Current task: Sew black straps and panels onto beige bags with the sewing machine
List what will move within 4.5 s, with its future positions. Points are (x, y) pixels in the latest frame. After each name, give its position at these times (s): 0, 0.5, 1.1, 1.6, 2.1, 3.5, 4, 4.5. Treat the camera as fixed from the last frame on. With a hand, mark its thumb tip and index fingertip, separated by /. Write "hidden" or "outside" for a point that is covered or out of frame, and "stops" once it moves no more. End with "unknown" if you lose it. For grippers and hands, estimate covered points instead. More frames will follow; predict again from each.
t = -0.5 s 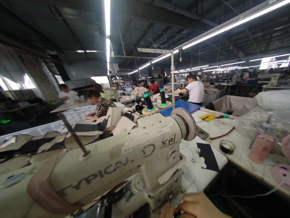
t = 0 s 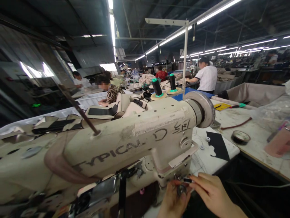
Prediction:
metal bobbin with black thread: (186, 180) (187, 184) (188, 187) (189, 190) (183, 187) outside outside outside
left hand: (185, 195)/(183, 186) (190, 189)/(183, 173) (191, 189)/(187, 183) (191, 191)/(189, 184) (186, 190)/(182, 184) (165, 201)/(165, 194) (167, 209)/(167, 201) outside
right hand: (193, 186)/(187, 182) (189, 184)/(192, 186) (192, 186)/(191, 187) (192, 177)/(193, 180) (190, 183)/(192, 186) unknown

